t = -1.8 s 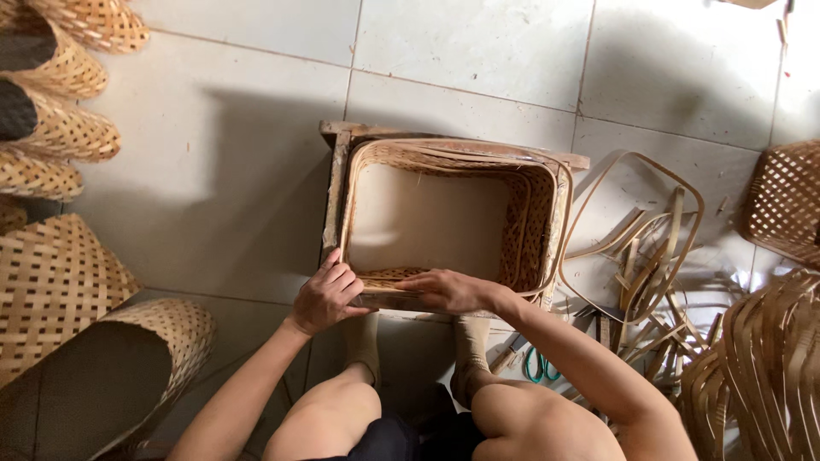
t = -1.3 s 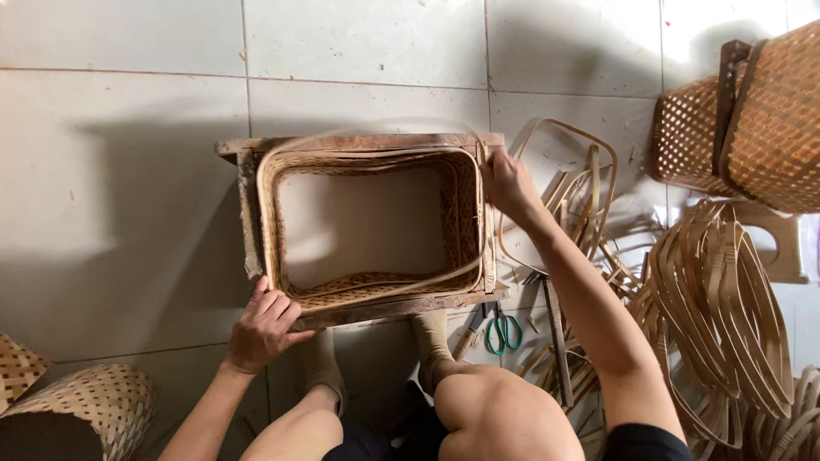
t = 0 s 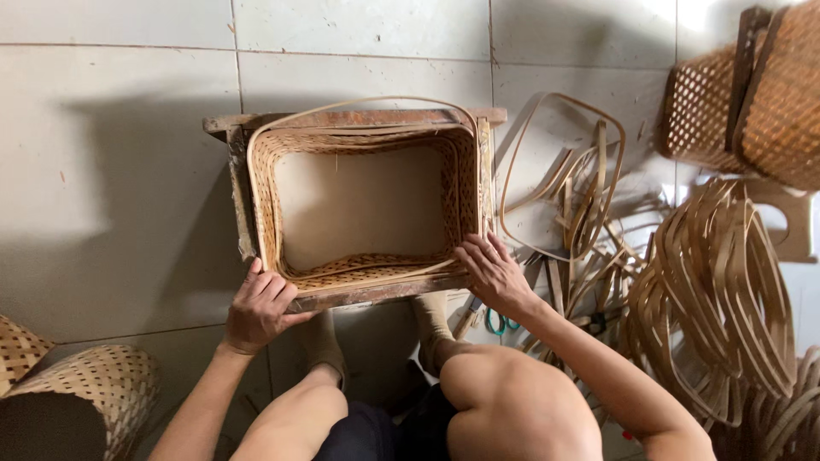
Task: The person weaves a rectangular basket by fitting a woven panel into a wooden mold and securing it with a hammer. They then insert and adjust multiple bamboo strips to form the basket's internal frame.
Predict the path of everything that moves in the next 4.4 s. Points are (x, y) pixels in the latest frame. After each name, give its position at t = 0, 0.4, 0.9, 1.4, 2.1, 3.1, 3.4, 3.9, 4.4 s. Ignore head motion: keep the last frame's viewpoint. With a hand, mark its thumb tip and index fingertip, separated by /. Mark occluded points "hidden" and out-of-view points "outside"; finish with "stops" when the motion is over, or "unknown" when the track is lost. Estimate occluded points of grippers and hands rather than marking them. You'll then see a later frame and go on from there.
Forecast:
rectangular bamboo rim hoop: (365, 195) (363, 197) (383, 201) (382, 201) (386, 211) (378, 200) (380, 197) (361, 209) (363, 212)
left hand: (313, 312)/(288, 292) (313, 312)/(290, 288) (325, 314)/(302, 289) (324, 312)/(302, 292) (326, 315)/(302, 291) (266, 182)/(236, 181) (267, 180)/(236, 180) (345, 165)/(367, 129) (358, 149)/(370, 137)
right hand: (470, 291)/(458, 250) (467, 280)/(460, 260) (272, 226)/(286, 204) (273, 226)/(275, 207) (368, 129)/(369, 125) (365, 160)/(368, 160) (363, 153)/(367, 153) (389, 161)/(380, 145) (472, 200)/(485, 186)

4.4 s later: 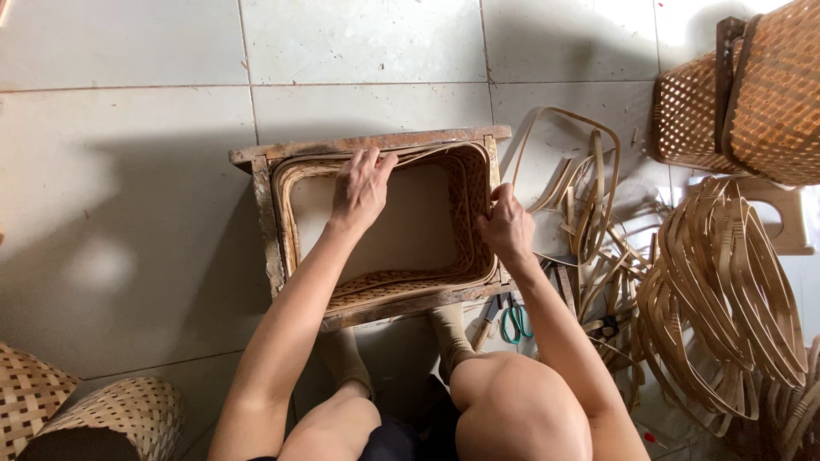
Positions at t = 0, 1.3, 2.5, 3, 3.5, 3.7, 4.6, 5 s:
rectangular bamboo rim hoop: (382, 230) (373, 227) (385, 234) (387, 228) (383, 228) (382, 228) (364, 228) (370, 230)
left hand: (376, 169)/(387, 157) (387, 183)/(379, 182) (407, 183)/(377, 131) (408, 180)/(380, 131) (408, 173)/(378, 137) (407, 171)/(378, 140) (422, 283)/(417, 281) (425, 284)/(419, 280)
right hand: (487, 213)/(499, 199) (486, 196)/(489, 199) (369, 314)/(376, 302) (365, 305)/(378, 294) (364, 294)/(379, 285) (365, 294)/(379, 285) (474, 270)/(476, 264) (474, 275)/(476, 268)

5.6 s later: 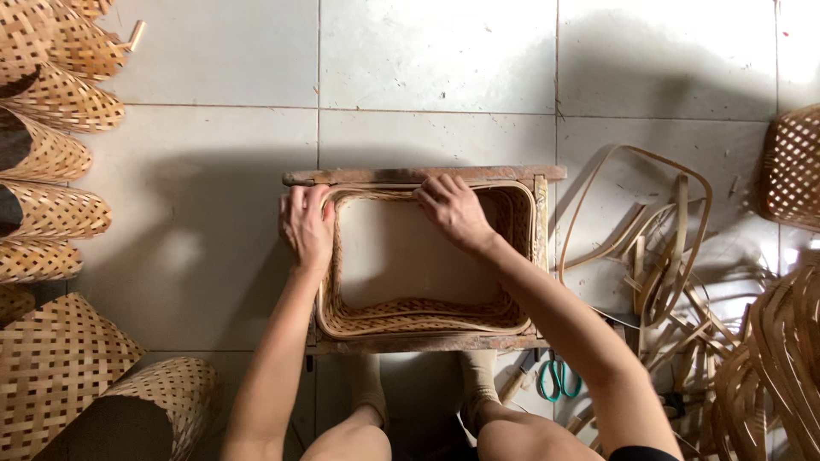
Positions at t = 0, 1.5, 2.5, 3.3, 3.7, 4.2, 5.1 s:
rectangular wooden mold: (429, 260) (429, 260) (389, 234) (386, 261) (388, 259) (377, 254) (375, 257)
woven bamboo basket body: (429, 260) (429, 260) (389, 234) (386, 261) (388, 259) (377, 254) (375, 257)
rectangular bamboo rim hoop: (427, 261) (437, 256) (377, 228) (370, 255) (384, 250) (379, 249) (375, 258)
long bamboo brace strip: hidden hidden hidden (652, 335) (703, 373) (660, 334) (411, 241)
left hand: (329, 200)/(322, 189) (318, 280)/(312, 242) (362, 333)/(363, 273) (424, 397)/(441, 363) (469, 334)/(467, 309) (464, 339)/(468, 319) (491, 303)/(483, 283)
right hand: (425, 207)/(420, 191) (320, 265)/(322, 257) (508, 336)/(496, 319) (647, 364)/(661, 358) (736, 415)/(746, 413) (530, 313)/(506, 299) (377, 213)/(379, 193)

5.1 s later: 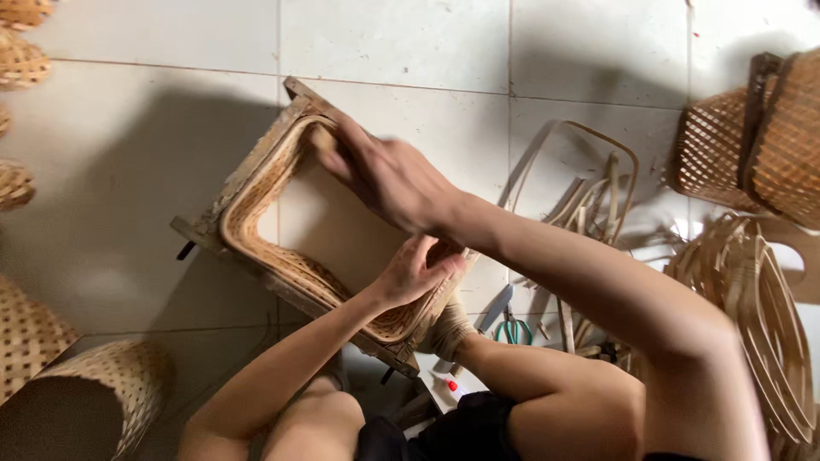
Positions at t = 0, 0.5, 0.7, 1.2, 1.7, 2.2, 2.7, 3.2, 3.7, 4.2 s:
long pale bamboo brace strip: hidden hidden hidden hidden hidden hidden hidden (636, 293) (623, 272) (802, 350)
left hand: (454, 261)/(445, 245) (431, 232)/(426, 232) (431, 229)/(430, 227) (422, 225)/(420, 221) (419, 221)/(418, 226) (418, 312)/(405, 285) (415, 311)/(413, 292) (429, 313)/(423, 288) (431, 319)/(422, 295) (430, 304)/(416, 289)
right hand: (346, 162)/(345, 149) (306, 119)/(314, 120) (321, 116)/(320, 105) (316, 147)/(322, 144) (318, 163)/(318, 156) (596, 213)/(602, 222) (586, 280)/(604, 270) (629, 296)/(631, 296) (604, 285)/(602, 290) (805, 317)/(812, 311)

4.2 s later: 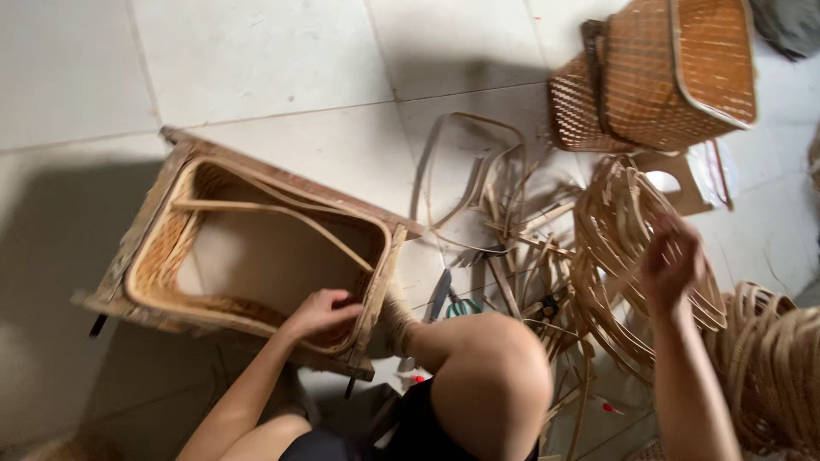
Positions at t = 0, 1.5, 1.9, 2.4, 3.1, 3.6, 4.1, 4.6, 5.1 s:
rectangular wooden mold: (256, 256) (256, 256) (256, 256) (256, 256) (293, 248) (304, 241) (314, 241) stops
woven bamboo basket body: (256, 256) (256, 256) (256, 256) (256, 256) (293, 248) (304, 241) (314, 241) stops
rectangular bamboo rim hoop: (256, 256) (256, 256) (256, 256) (256, 256) (293, 246) (305, 239) (314, 241) stops
long pale bamboo brace strip: (647, 250) (275, 250) (280, 255) (288, 241) (307, 223) stops
claw hammer with wooden handle: (502, 282) (502, 282) (502, 282) (502, 282) (502, 282) (531, 308) (506, 289) (448, 245) (431, 191)
left hand: (360, 308)/(349, 300) (341, 278)/(336, 270) (342, 278)/(339, 279) (344, 259)/(344, 265) (333, 335)/(332, 305) (360, 311)/(345, 287) (365, 315)/(342, 297) stops
right hand: (652, 224)/(655, 218) (224, 220)/(205, 204) (220, 230)/(225, 226) (323, 232)/(312, 219) (412, 261)/(408, 253) (515, 304)/(522, 291) (483, 286)/(487, 282) (441, 239)/(444, 234) (430, 193)/(434, 195)

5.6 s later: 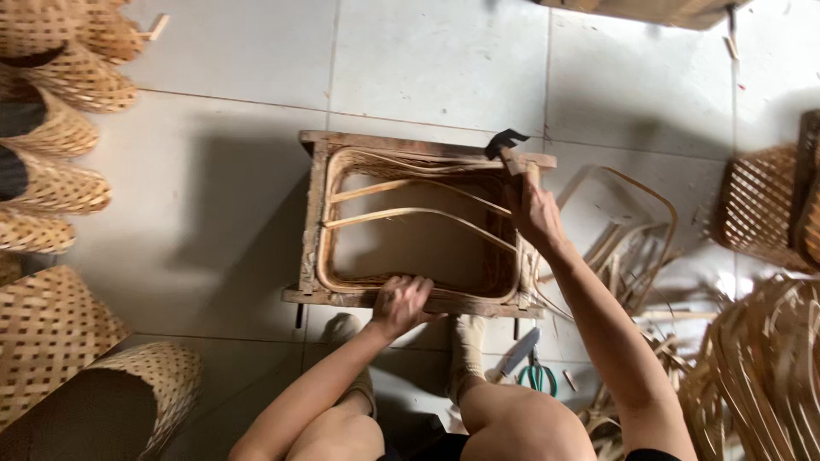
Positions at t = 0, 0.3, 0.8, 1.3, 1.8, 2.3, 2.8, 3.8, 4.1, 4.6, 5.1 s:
short bamboo brace strip: hidden hidden hidden (600, 249) (600, 249) (613, 246) (585, 217) (507, 226) (508, 222) (526, 228) (597, 228)
claw hammer with wooden handle: (520, 182) (376, 161) (350, 219) (575, 311) (553, 414) (560, 414) stops
left hand: (443, 313)/(423, 280) (440, 317)/(422, 291) (444, 319)/(425, 291) (442, 323)/(430, 294) (450, 305)/(444, 303) (458, 324)/(451, 291) (452, 320)/(448, 294) (436, 180)/(440, 167) (436, 175)/(441, 173) (442, 172)/(445, 167) outside/(615, 457)
right hand: (510, 192)/(512, 181) (390, 177)/(390, 163) (377, 221)/(361, 194) (559, 319)/(575, 306) (542, 409)/(556, 400) (553, 270)/(550, 259) (530, 197)/(524, 190) (472, 179)/(474, 189) (471, 182)/(472, 193) (466, 196)/(468, 191) (593, 268)/(607, 271)

